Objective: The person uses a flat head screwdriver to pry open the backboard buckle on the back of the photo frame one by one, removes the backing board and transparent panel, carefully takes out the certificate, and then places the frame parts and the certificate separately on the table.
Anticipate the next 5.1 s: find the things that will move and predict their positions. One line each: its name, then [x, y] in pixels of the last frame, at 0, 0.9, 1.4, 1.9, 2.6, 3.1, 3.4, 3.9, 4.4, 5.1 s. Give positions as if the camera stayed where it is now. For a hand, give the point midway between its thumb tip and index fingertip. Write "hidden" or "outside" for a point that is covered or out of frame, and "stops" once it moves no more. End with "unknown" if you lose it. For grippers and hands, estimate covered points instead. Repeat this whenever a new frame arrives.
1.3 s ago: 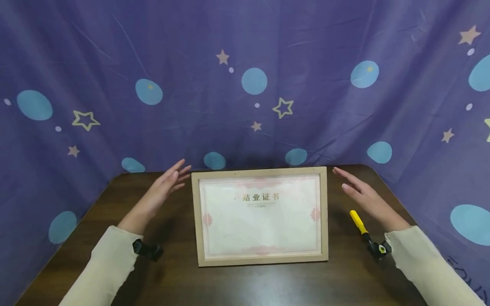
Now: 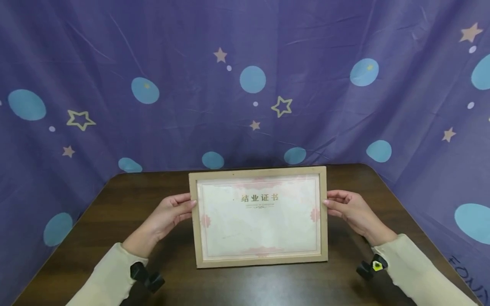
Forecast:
wooden photo frame with certificate: [260, 218] [259, 207] [259, 201] [256, 199] [255, 194] [258, 191] [259, 190] [263, 188] [258, 191] [254, 195]
left hand: [193, 200] [190, 193] [189, 187] [186, 185] [185, 183] [186, 183] [184, 186] [187, 200] [194, 205] [192, 201]
right hand: [318, 200] [318, 193] [317, 187] [315, 189] [311, 196] [313, 191] [314, 190] [318, 189] [313, 191] [313, 197]

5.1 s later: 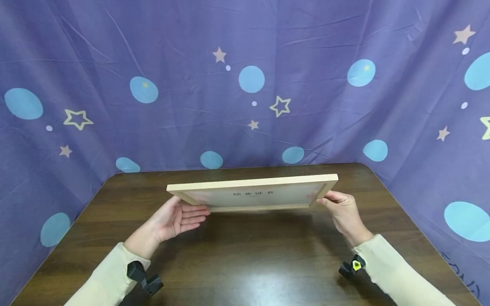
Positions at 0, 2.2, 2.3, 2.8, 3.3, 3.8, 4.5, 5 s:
wooden photo frame with certificate: [253, 194] [255, 210] [255, 211] [255, 214] [257, 217] [257, 219] stops
left hand: [192, 200] [192, 207] [194, 208] [195, 213] [198, 217] stops
right hand: [312, 195] [310, 200] [310, 201] [307, 202] [306, 205] [305, 209] stops

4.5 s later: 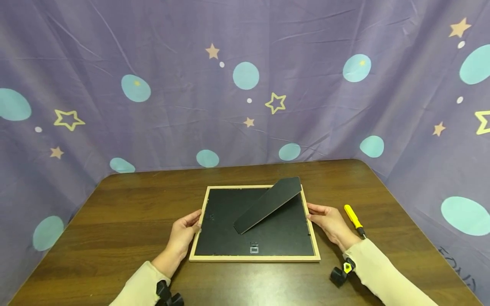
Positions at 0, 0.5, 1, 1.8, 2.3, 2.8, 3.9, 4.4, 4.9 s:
wooden photo frame with certificate: [255, 222] [255, 222] [255, 222] [255, 223] [258, 224] [258, 225] [257, 226] [255, 229] [257, 237]
left hand: [195, 219] [195, 218] [195, 219] [195, 222] [195, 229] [189, 218] [197, 196] [189, 213] [190, 247]
right hand: [301, 210] [301, 210] [301, 210] [301, 207] [299, 199] [303, 201] [313, 228] [312, 215] [308, 197]

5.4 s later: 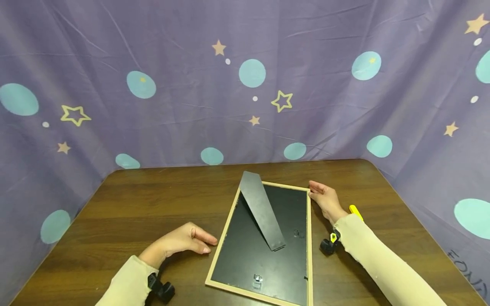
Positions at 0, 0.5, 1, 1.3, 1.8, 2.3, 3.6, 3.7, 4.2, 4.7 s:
yellow-handled flat head screwdriver: [358, 216] [358, 216] [358, 216] [358, 216] [358, 216] [358, 216] [358, 216] [358, 216] [360, 230] [350, 230]
left hand: [207, 246] [220, 213] [222, 216] [219, 219] stops
right hand: [304, 188] [307, 217] [303, 216] [298, 209] [296, 206] [317, 200] [351, 211] [351, 212] [346, 217] [345, 223]

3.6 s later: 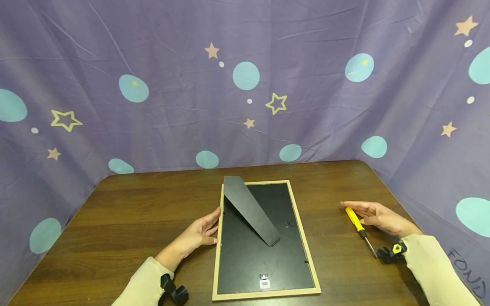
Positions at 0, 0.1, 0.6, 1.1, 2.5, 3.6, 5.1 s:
yellow-handled flat head screwdriver: [359, 228] [359, 228] [354, 234] [345, 235] [297, 205] [257, 205] [246, 209]
right hand: [347, 212] [347, 213] [343, 219] [341, 225] [302, 205] [260, 204] [249, 207]

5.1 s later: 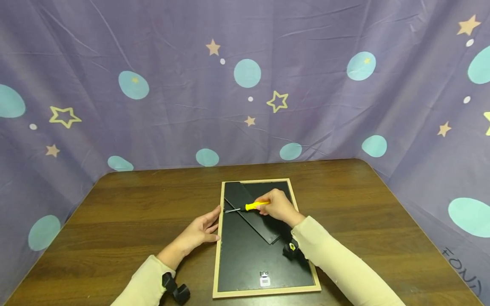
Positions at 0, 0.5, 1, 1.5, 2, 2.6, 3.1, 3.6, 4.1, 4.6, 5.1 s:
yellow-handled flat head screwdriver: [248, 207] [247, 207] [247, 207] [247, 206] [246, 205] [244, 203] [244, 203] [243, 201] [241, 198] [237, 196] [228, 193]
right hand: [249, 206] [249, 206] [249, 207] [246, 207] [247, 204] [243, 200] [242, 200] [240, 199] [236, 195] [230, 193] [219, 191]

